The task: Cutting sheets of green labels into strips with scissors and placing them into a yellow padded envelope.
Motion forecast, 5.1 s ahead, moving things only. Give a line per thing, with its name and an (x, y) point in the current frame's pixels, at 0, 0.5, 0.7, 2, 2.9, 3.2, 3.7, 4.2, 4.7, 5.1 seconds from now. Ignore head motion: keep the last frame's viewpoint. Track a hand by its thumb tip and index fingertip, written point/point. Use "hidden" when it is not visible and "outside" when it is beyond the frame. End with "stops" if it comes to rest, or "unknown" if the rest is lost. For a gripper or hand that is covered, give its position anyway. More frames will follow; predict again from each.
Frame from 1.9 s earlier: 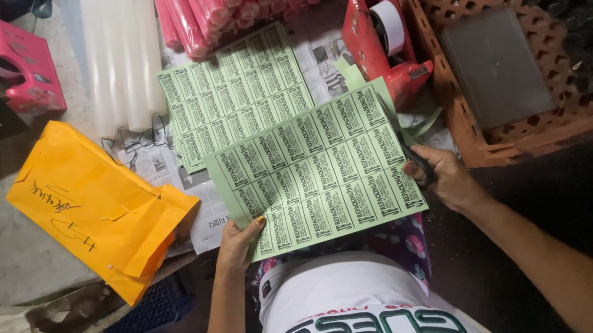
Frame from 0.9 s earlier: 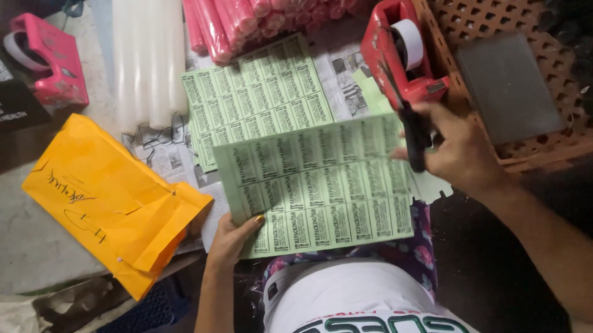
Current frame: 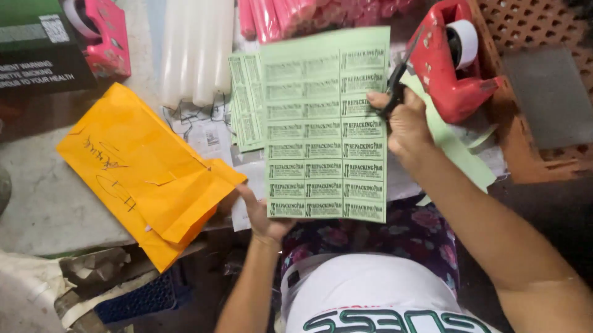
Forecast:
black-handled scissors: (396, 81) (392, 120) (390, 129) (450, 211) (454, 185) (453, 184) (442, 194) (453, 191) (460, 184) (459, 189)
green label sheet: (326, 130) (327, 161) (323, 165) (304, 150) (326, 146) (325, 147) (321, 152) (341, 157) (351, 164) (353, 164)
left hand: (236, 186)/(289, 165) (317, 218)/(312, 216) (312, 225)/(306, 223) (265, 192)/(256, 187) (286, 181)/(256, 177) (286, 183)/(253, 183) (281, 187)/(264, 181) (293, 191)/(289, 184) (301, 192)/(298, 194) (304, 193)/(303, 193)
right hand: (357, 92)/(376, 88) (354, 127)/(371, 125) (358, 139)/(375, 136) (458, 236)/(437, 214) (466, 207)/(439, 190) (464, 210)/(440, 189) (456, 213)/(436, 205) (454, 213)/(447, 211) (468, 201)/(457, 209) (454, 208)/(446, 203)

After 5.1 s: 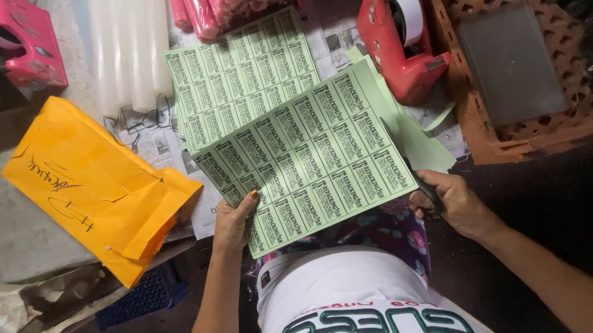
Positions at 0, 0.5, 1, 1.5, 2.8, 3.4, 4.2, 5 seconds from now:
black-handled scissors: (415, 176) (414, 166) (412, 166) (411, 163) (401, 121) (399, 115) (397, 106) (376, 174)
green label sheet: (306, 159) (310, 168) (313, 172) (315, 174) (320, 167) (322, 167) (258, 96) (246, 79)
left hand: (257, 196)/(256, 196) (256, 200)/(258, 203) (258, 204)/(252, 202) (263, 207)/(260, 210) (267, 191)/(265, 192) (269, 189)/(268, 190) (221, 124)/(221, 128) (197, 93)/(172, 92)
right hand: (411, 196)/(403, 190) (422, 182)/(405, 186) (415, 188)/(401, 176) (418, 181)/(400, 183) (395, 131)/(390, 135) (393, 127)/(390, 133) (394, 140)/(389, 112) (375, 205)/(375, 173)

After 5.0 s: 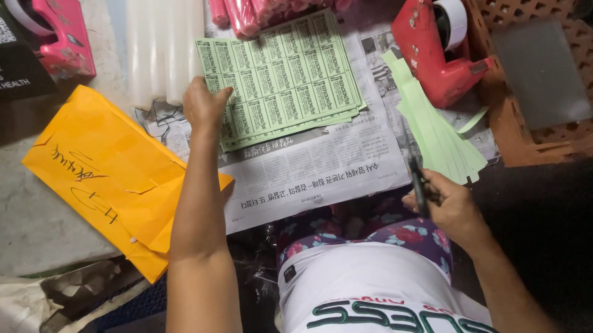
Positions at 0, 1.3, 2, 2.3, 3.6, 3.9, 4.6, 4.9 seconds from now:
black-handled scissors: (414, 171) (362, 166) stops
left hand: (231, 88)/(206, 85) (184, 182)/(183, 178) (182, 187)/(173, 185) (180, 186)/(173, 182) (183, 175)/(176, 182) (189, 178)/(175, 178) (167, 179)/(170, 169) (167, 184)/(172, 181)
right hand: (413, 201)/(413, 170) (360, 193)/(358, 173) stops

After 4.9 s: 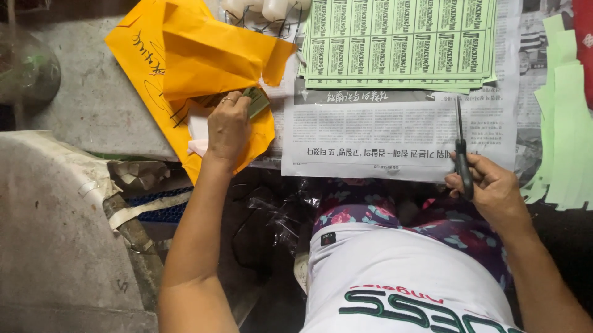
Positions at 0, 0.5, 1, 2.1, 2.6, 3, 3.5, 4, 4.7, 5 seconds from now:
black-handled scissors: (461, 152) (461, 152) (461, 151) (462, 151) (448, 154) (482, 135) (488, 132) (492, 135) (562, 132) outside
green label sheet: (257, 100) (255, 101) (254, 99) (255, 103) (281, 156) (368, 148) (388, 147) (391, 159) (402, 150) (393, 142)
yellow padded envelope: (193, 79) (193, 78) (192, 77) (194, 81) (201, 89) stops
left hand: (241, 107)/(247, 105) (236, 109)/(242, 111) (252, 118)/(243, 106) (231, 114)/(238, 94) (327, 131)/(329, 125) (447, 109)/(443, 100) (426, 143)/(418, 123) (312, 180)/(312, 183) (330, 175)/(325, 172) (330, 165)/(324, 159)
right hand: (448, 180)/(451, 155) (448, 179)/(451, 155) (447, 180)/(451, 154) (448, 180)/(451, 157) (430, 187)/(438, 158) (450, 163)/(485, 135) (469, 160)/(491, 134) (475, 166)/(493, 138) (539, 166)/(549, 139) (582, 216)/(589, 188)

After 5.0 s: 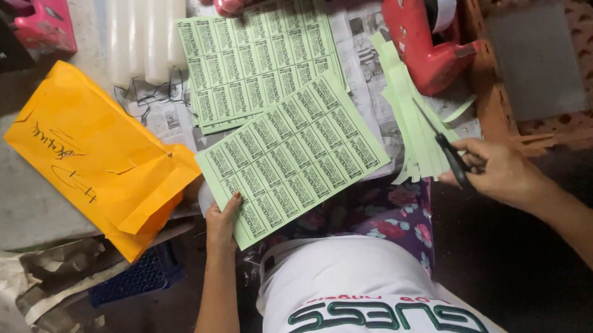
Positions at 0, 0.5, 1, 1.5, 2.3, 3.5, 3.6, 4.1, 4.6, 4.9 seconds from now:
black-handled scissors: (445, 146) (451, 216) (436, 193) (429, 165) (426, 165) (429, 167) (429, 166) (426, 170) (436, 159) (435, 162)
green label sheet: (294, 159) (277, 154) (282, 117) (293, 114) (291, 118) (310, 130) (312, 131) (311, 132) (322, 141) (322, 142)
left hand: (240, 195)/(238, 191) (233, 197)/(227, 189) (231, 167)/(203, 177) (240, 162)/(238, 162) (242, 167)/(230, 165) (255, 170)/(251, 171) (259, 171)/(254, 171) (257, 172)/(253, 171) (262, 179)/(261, 179) (265, 179)/(265, 179)
right hand: (445, 181)/(445, 156) (458, 243)/(442, 220) (443, 220)/(424, 196) (435, 189)/(421, 171) (434, 194)/(415, 172) (433, 191)/(421, 173) (432, 189)/(422, 172) (424, 192)/(417, 178) (432, 175)/(422, 168) (427, 180)/(422, 171)

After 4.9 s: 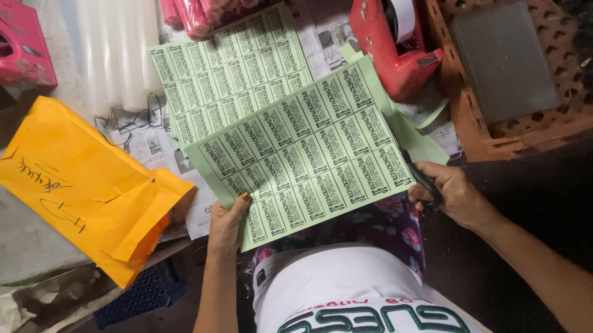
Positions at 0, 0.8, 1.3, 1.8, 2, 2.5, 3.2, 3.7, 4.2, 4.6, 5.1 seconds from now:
black-handled scissors: (412, 169) (408, 150) (401, 127) (397, 119) (403, 99) (265, 101) (322, 84) (319, 105) (364, 131) (392, 183) (414, 208)
green label sheet: (302, 155) (310, 161) (318, 166) (310, 167) (299, 170) (292, 184) (267, 142) (265, 166) (257, 184) (243, 193) (253, 158)
left hand: (249, 198)/(248, 197) (254, 201)/(252, 201) (258, 201)/(259, 202) (251, 197)/(251, 198) (243, 201)/(243, 191) (231, 186)/(225, 192) (239, 214)/(251, 201) (259, 216)/(257, 214) (233, 237)/(226, 246) (214, 242)/(214, 248) (213, 213)/(211, 207)
right hand: (406, 188)/(402, 179) (396, 160)/(395, 160) (397, 136)/(398, 146) (387, 131)/(391, 132) (391, 141)/(399, 115) (289, 138)/(264, 107) (290, 101)/(309, 91) (293, 129)/(313, 117) (354, 164)/(360, 139) (400, 213)/(389, 188) (427, 237)/(408, 213)

